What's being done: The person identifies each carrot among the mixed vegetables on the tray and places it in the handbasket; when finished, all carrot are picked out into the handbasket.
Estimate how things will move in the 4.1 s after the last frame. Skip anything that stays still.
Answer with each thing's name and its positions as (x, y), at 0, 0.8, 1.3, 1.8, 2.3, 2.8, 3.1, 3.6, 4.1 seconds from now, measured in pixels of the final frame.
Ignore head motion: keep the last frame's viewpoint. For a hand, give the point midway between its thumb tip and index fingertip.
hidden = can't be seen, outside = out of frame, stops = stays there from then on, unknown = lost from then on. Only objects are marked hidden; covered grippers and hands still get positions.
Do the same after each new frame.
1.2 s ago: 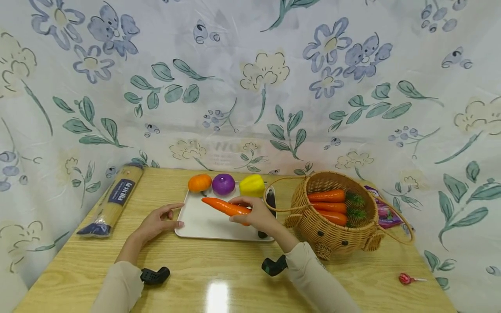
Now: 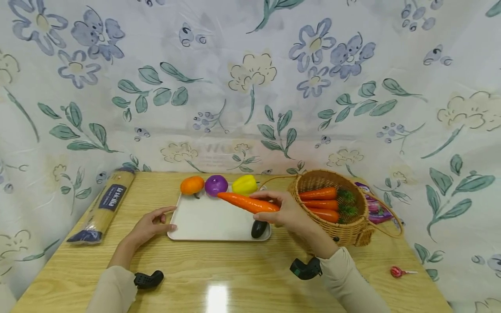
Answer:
orange carrot: (250, 204) (287, 194) (318, 183) (332, 187) (322, 188) (318, 195) (318, 196) (319, 202) (320, 204)
right hand: (246, 206) (283, 195) (315, 186) (328, 187) (317, 189) (311, 195) (310, 196) (313, 203) (316, 203)

